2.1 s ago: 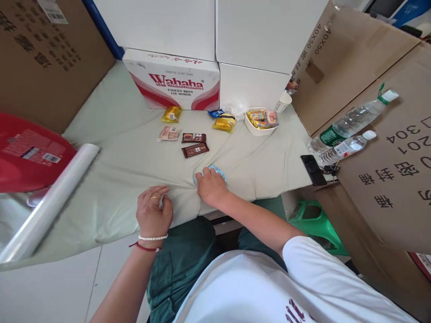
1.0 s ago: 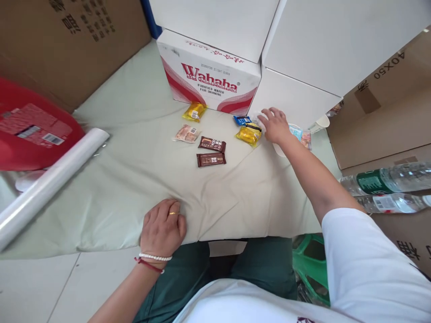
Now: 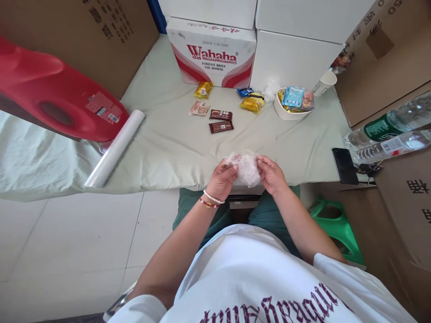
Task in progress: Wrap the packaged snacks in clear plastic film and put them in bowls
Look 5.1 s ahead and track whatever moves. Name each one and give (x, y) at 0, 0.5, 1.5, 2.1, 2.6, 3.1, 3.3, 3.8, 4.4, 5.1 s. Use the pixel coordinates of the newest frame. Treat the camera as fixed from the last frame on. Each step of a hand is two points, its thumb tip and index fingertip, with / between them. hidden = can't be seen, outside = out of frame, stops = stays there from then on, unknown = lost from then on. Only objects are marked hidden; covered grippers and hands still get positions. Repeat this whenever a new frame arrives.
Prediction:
clear plastic film sheet: (245, 168) (249, 173) (241, 188) (231, 172) (233, 160) (242, 159) (233, 158) (233, 160) (232, 164) (232, 164)
brown chocolate bar packet: (221, 115) (221, 115) (221, 115) (221, 115) (221, 115) (221, 115) (221, 115) (221, 115) (223, 134) (225, 159)
brown chocolate bar packet: (221, 127) (221, 127) (221, 127) (221, 127) (221, 127) (221, 127) (221, 127) (221, 127) (223, 143) (225, 161)
left hand: (240, 167)/(237, 160) (229, 175)/(225, 164) (234, 186)/(221, 178) (220, 163)/(217, 162) (198, 152)/(193, 141) (222, 161)/(216, 148) (221, 162)/(217, 148) (215, 163)/(211, 147) (214, 162)/(211, 146) (209, 159)/(209, 146)
right hand: (256, 160)/(255, 159) (273, 157)/(269, 157) (246, 212)/(232, 210) (240, 180)/(234, 174) (261, 160)/(262, 165) (283, 164)/(282, 163) (247, 165)/(241, 157) (249, 126)/(248, 129) unknown

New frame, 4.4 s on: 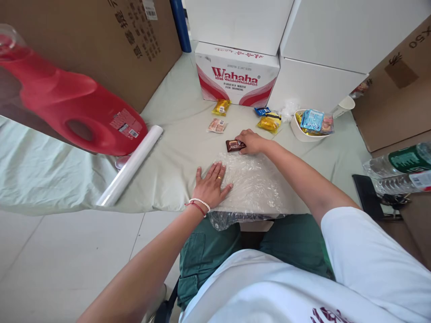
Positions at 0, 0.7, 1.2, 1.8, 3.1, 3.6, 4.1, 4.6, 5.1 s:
clear plastic film sheet: (249, 184) (249, 184) (249, 184) (245, 184) (236, 179) (240, 179) (255, 180) (255, 180) (238, 177)
brown chocolate bar packet: (240, 154) (241, 179) (247, 184) (248, 183) (241, 181) (243, 182) (251, 180) (250, 180) (238, 177)
brown chocolate bar packet: (240, 163) (241, 182) (246, 185) (248, 185) hidden hidden hidden hidden hidden
left hand: (230, 183)/(227, 165) (225, 180)/(225, 164) (225, 179)/(225, 165) (210, 209)/(223, 191) (232, 191)/(242, 180) (217, 172)/(210, 172) (254, 186)/(251, 180) (256, 197)/(256, 179) (241, 206)/(248, 200)

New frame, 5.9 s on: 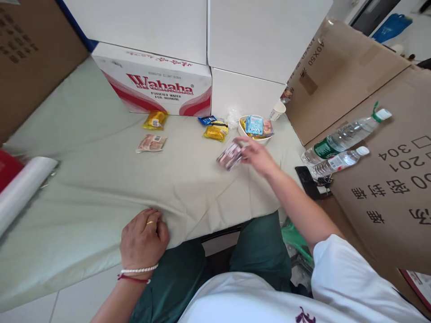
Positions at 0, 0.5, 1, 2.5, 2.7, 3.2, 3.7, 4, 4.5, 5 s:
clear plastic film sheet: (231, 155) (242, 134) (249, 121) (259, 124) stops
brown chocolate bar packet: (231, 155) (242, 134) (249, 121) (259, 124) stops
clear plastic film sheet: (232, 118) (232, 118) (232, 118) (228, 119) (233, 116) (224, 149) (220, 197) (215, 198) (183, 219) (176, 241)
small crumpled plastic film wad: hidden hidden hidden hidden hidden hidden hidden (227, 176) (223, 176) (234, 124)
left hand: (159, 220)/(163, 214) (159, 218)/(162, 212) (158, 221)/(163, 212) (157, 222)/(162, 214) (156, 222)/(162, 215) (165, 216)/(160, 211) (214, 205)/(207, 195) (211, 209)/(206, 196) (176, 224)/(176, 225) (154, 235)/(168, 237)

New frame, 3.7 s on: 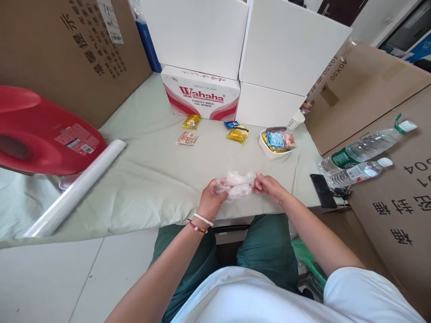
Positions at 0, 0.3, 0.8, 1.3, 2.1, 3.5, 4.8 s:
clear plastic film sheet: (237, 185) (233, 186) (207, 197) (202, 209) (222, 201) (234, 203) (240, 206)
small crumpled plastic film wad: hidden (244, 173) (240, 174) (254, 127) stops
left hand: (231, 192)/(225, 184) (228, 195)/(225, 185) (201, 201)/(200, 203) (187, 202)/(194, 209) (190, 192)/(195, 195) (219, 221)/(212, 223) (226, 196)/(218, 201)
right hand: (254, 174)/(260, 189) (243, 177)/(241, 172) (240, 177)/(245, 175) unknown

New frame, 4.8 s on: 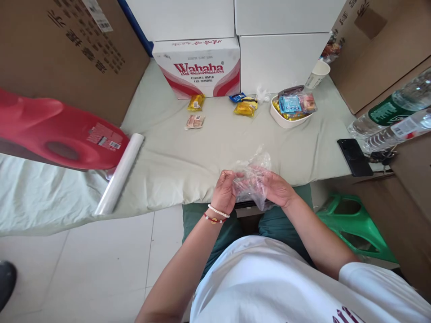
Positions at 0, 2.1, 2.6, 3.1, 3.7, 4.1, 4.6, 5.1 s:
clear plastic film sheet: (251, 179) (226, 155) (231, 151) (231, 150) (233, 152) (228, 154) (232, 157) (237, 153)
right hand: (263, 177)/(253, 170) (249, 185)/(239, 181) (249, 184)/(239, 181) (251, 184)/(239, 181) (251, 184)/(239, 180) (250, 181)/(242, 172) (243, 133)/(244, 127) (228, 184)/(221, 172)

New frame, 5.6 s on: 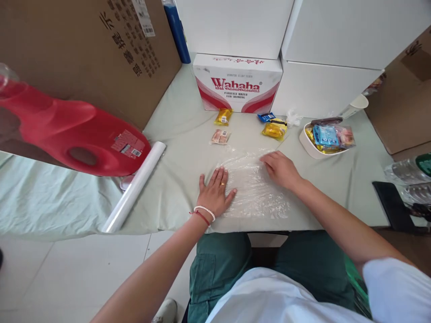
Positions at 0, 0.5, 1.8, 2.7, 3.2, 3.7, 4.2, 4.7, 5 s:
clear plastic film sheet: (253, 184) (253, 187) (253, 187) (253, 187) (253, 187) (250, 185) (246, 176) (242, 169) (244, 168)
pale pink snack packet: (220, 136) (227, 128) (251, 182) hidden hidden hidden hidden hidden hidden
dark blue snack packet: (266, 118) (266, 118) (258, 128) (245, 177) (246, 174) (252, 177) stops
left hand: (235, 189)/(229, 171) (234, 189)/(230, 169) (232, 186)/(219, 168) (231, 185)/(220, 168) (231, 185)/(219, 169) (221, 214)/(224, 190) (220, 171)/(217, 170) (217, 176)/(218, 174) (194, 160)/(187, 154)
right hand: (267, 164)/(258, 161) (231, 133)/(227, 124) (251, 135)/(255, 125) (239, 187)/(240, 167) (248, 184)/(242, 167) (271, 216)/(264, 200) (276, 178)/(270, 175) (267, 180)/(264, 170) (269, 171)/(269, 177)

